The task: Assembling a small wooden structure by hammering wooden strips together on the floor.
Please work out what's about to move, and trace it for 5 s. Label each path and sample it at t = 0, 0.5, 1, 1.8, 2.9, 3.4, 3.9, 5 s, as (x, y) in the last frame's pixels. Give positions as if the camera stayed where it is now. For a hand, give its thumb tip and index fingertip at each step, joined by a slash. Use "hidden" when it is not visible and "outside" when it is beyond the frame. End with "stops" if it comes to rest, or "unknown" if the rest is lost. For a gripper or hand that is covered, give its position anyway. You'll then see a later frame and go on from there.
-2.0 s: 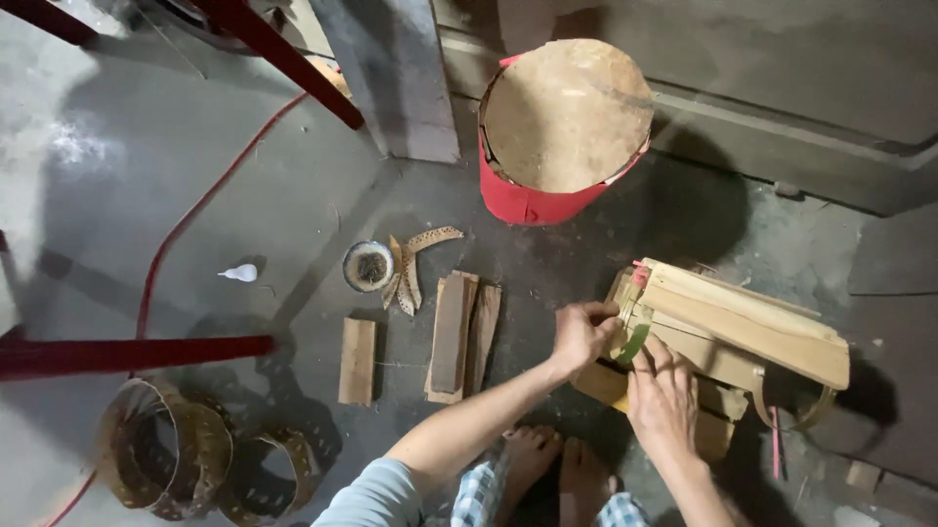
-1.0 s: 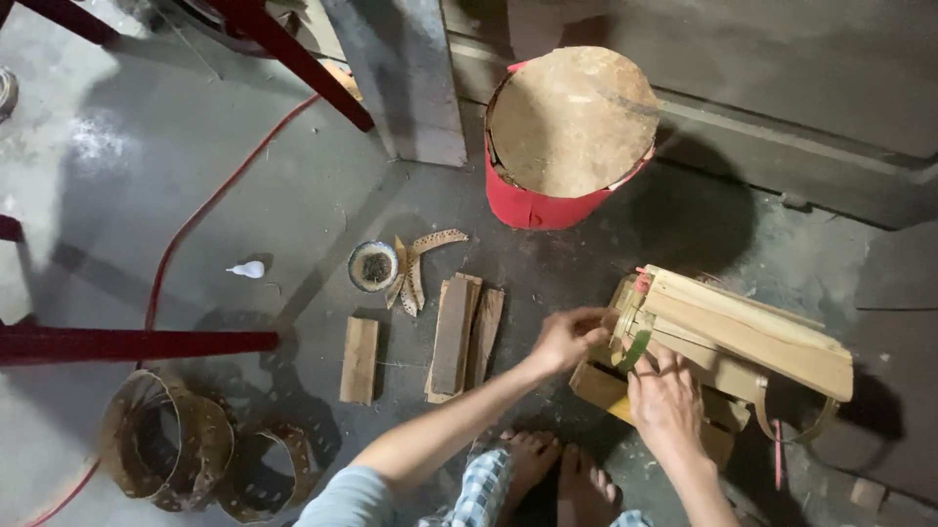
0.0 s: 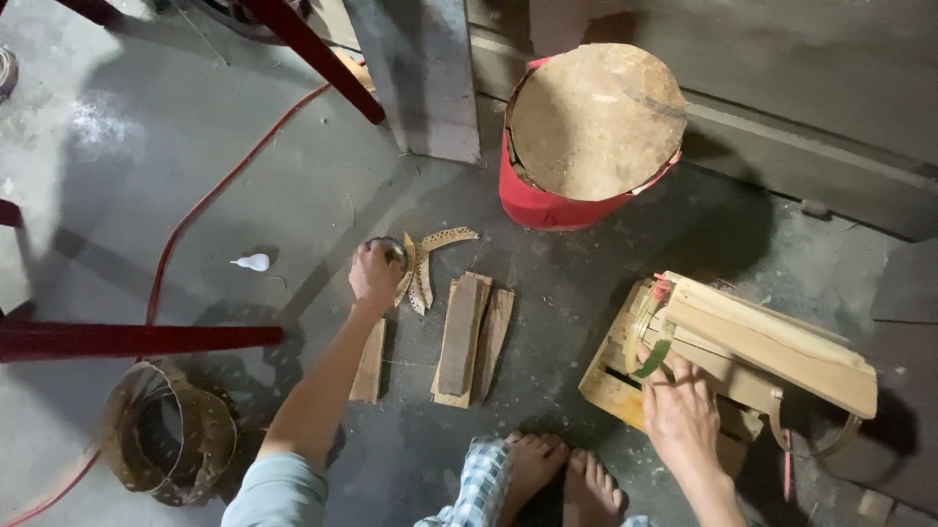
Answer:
curved wooden slat frame with bamboo hoops: (758, 354) (759, 356) (762, 360) (760, 356) (751, 366) (736, 357) (740, 358) (726, 334)
left hand: (391, 263)/(388, 251) (370, 255)/(377, 239) (375, 260)/(380, 249) (397, 260)/(397, 250) (641, 322)/(657, 299) (659, 330)/(674, 306) (662, 282)/(674, 296) (663, 351)/(658, 324)
right hand: (648, 385)/(639, 344) (650, 383)/(645, 351) (656, 388)/(646, 347) (656, 388)/(656, 368) (659, 396)/(653, 364) (653, 398)/(646, 355) (719, 444)/(730, 429) (794, 388)/(803, 381)

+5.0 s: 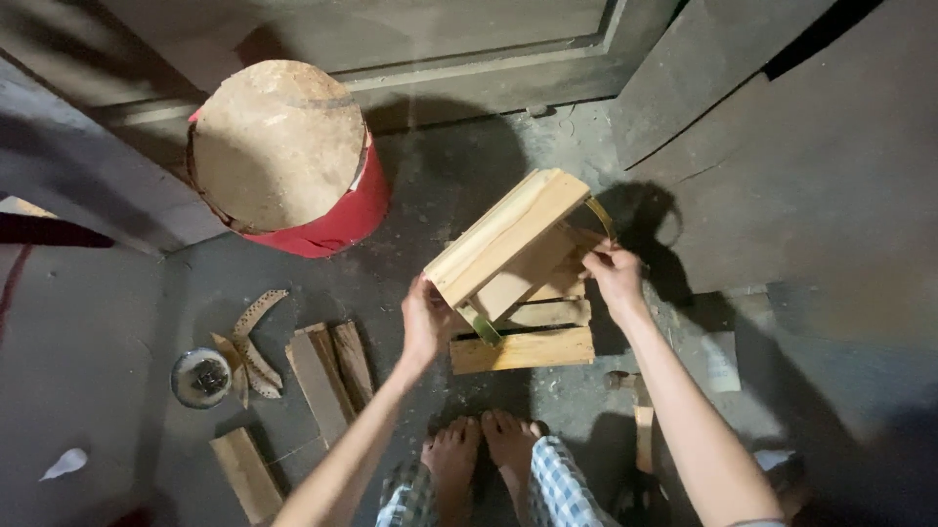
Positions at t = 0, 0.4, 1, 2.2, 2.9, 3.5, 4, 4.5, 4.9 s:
curved wooden slat frame with bamboo hoops: (513, 249) (514, 252) (509, 255) (512, 258) (510, 257) (510, 260) (497, 256) (476, 243) (480, 249)
claw hammer with wooden handle: (643, 422) (643, 422) (643, 422) (643, 422) (643, 422) (643, 422) (643, 422) (662, 441) (654, 441)
left hand: (472, 297)/(455, 278) (467, 312)/(453, 291) (429, 294)/(446, 294) (471, 316)/(444, 294) (481, 333)/(475, 327) (477, 334)/(472, 322) (463, 332)/(468, 319) (459, 319)/(454, 301) (456, 328)/(456, 317)
right hand: (584, 255)/(587, 246) (583, 243)/(584, 248) (537, 311)/(540, 300) (493, 321)/(491, 313) (493, 324)/(491, 316) (492, 318)/(489, 314) (667, 456)/(653, 445) (616, 493)/(639, 475) (621, 484)/(637, 463)

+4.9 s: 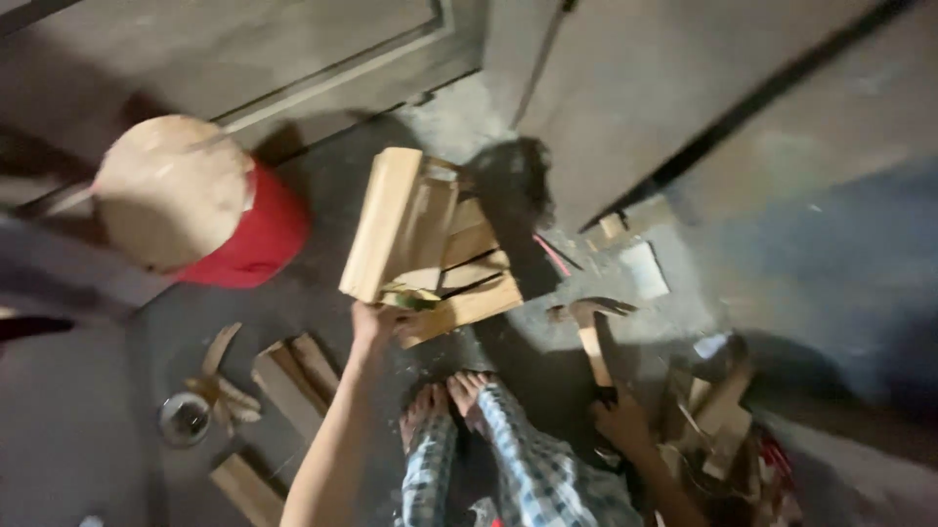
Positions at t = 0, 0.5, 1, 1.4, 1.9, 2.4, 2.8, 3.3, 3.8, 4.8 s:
curved wooden slat frame with bamboo hoops: (396, 231) (409, 221) (415, 222) (416, 223) (410, 222) stops
claw hammer with wooden handle: (594, 351) (507, 268) (424, 279) (433, 275) (436, 272) (439, 267) (415, 285) (407, 284) (416, 283) (428, 278)
right hand: (597, 405)/(609, 383) (543, 326)/(559, 317) (501, 303)/(495, 297) (500, 294)/(493, 282) (503, 282)/(490, 275) (497, 297)/(492, 292) (480, 300)/(492, 312) (467, 294)/(483, 304) (472, 294)/(487, 303) (477, 284)/(489, 293)

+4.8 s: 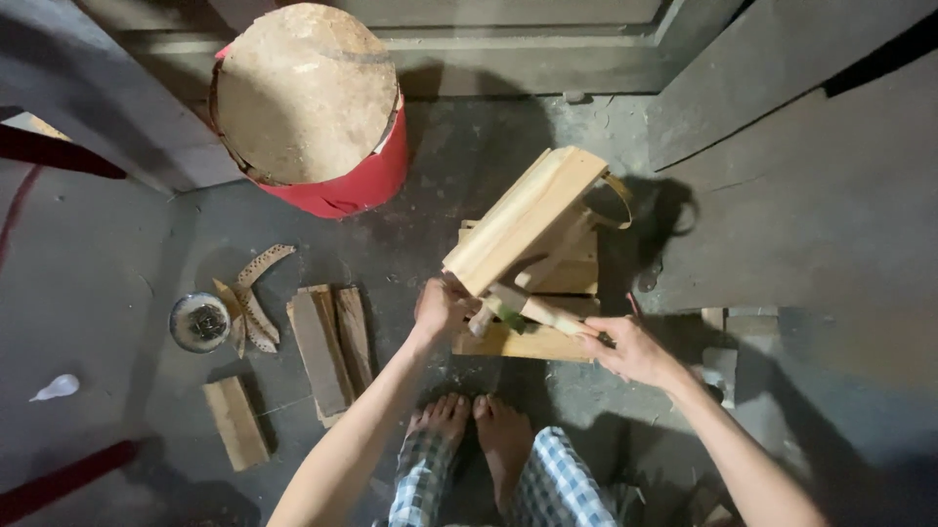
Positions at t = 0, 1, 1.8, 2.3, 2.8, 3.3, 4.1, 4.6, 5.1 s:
curved wooden slat frame with bamboo hoops: (532, 230) (529, 240) (528, 241) (559, 251) (568, 245) (578, 246) (569, 245) (561, 250) (558, 245)
claw hammer with wooden handle: (542, 313) (639, 465) (697, 473) stops
left hand: (477, 305)/(472, 301) (478, 310)/(482, 302) (484, 308)/(483, 304) (485, 287)/(486, 281) (484, 289)/(483, 284) (488, 293)/(485, 281) (484, 274)/(478, 270) stops
right hand: (582, 338)/(590, 352) (427, 465)/(433, 457) (620, 203)/(618, 203) (621, 270)/(630, 259) (621, 268)/(625, 250) (619, 272)/(622, 249) (615, 279)/(622, 258) (619, 281)/(623, 263) (547, 332)/(539, 310)

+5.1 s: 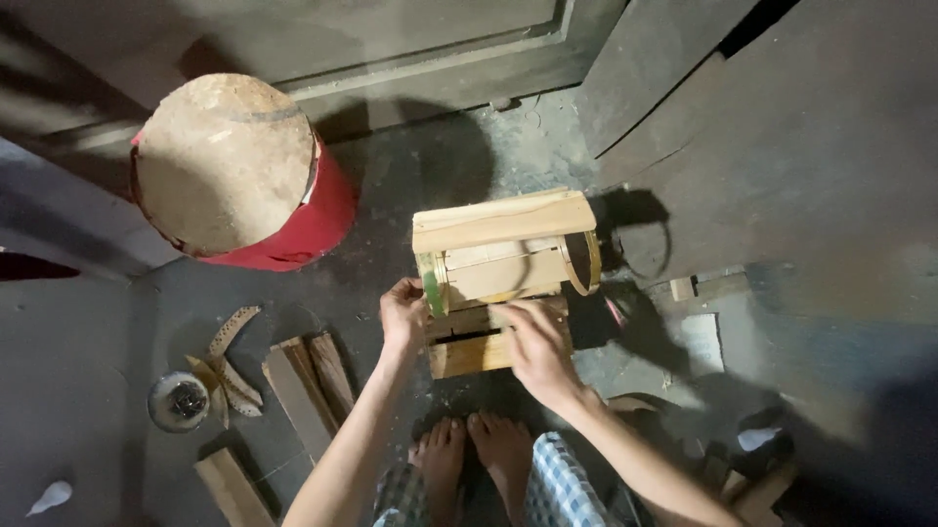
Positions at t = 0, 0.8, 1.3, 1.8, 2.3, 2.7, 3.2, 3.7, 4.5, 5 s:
claw hammer with wooden handle: (639, 410) (639, 410) (639, 410) (639, 410) (639, 410) (639, 410) (639, 410) (638, 439) (638, 458) (528, 332)
right hand: (505, 329)/(491, 310) (470, 308)/(449, 292) (469, 311)/(444, 292) (471, 310)/(445, 295) (470, 310)/(447, 293) (469, 311)/(447, 294) (470, 311)/(450, 297) (592, 384)/(576, 362) (626, 471)/(634, 455) (520, 358)/(500, 310)

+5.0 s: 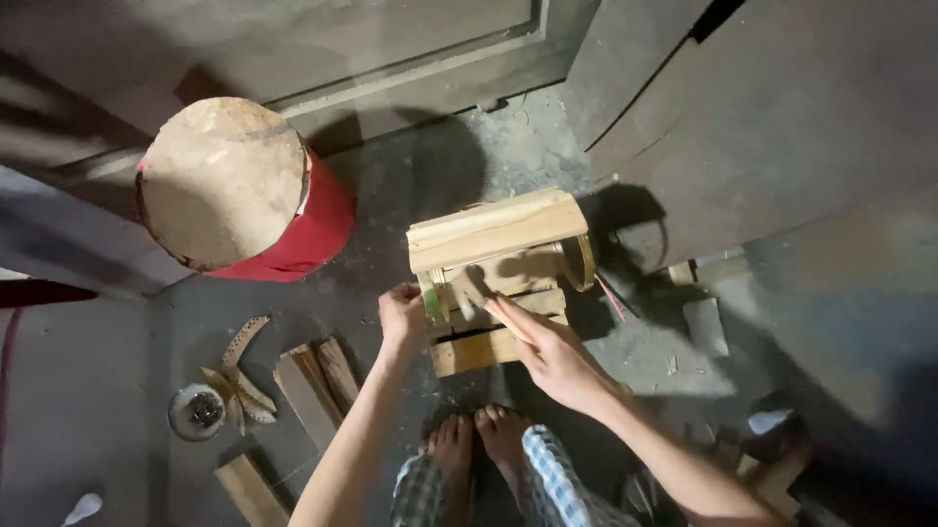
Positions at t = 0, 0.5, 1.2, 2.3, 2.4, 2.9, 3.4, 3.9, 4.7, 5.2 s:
claw hammer with wooden handle: (498, 310) (474, 296) (468, 301) (470, 303) (472, 296) (522, 320) (639, 442) (640, 455) stops
left hand: (427, 295)/(429, 296) (425, 293)/(426, 294) (424, 289)/(426, 292) (423, 295)/(426, 298) (429, 292)/(430, 294) (430, 289)/(429, 296) (428, 291)/(430, 295) (434, 288)/(430, 292) (433, 278)/(428, 266) (431, 275)/(426, 265)
right hand: (513, 345)/(491, 300) (485, 325)/(468, 282) (481, 333)/(463, 294) (485, 335)/(467, 293) (486, 330)/(468, 289) (537, 358)/(525, 316) (482, 419)/(485, 412) (573, 241)/(571, 229) (549, 233)/(551, 229) (542, 227)/(547, 210)

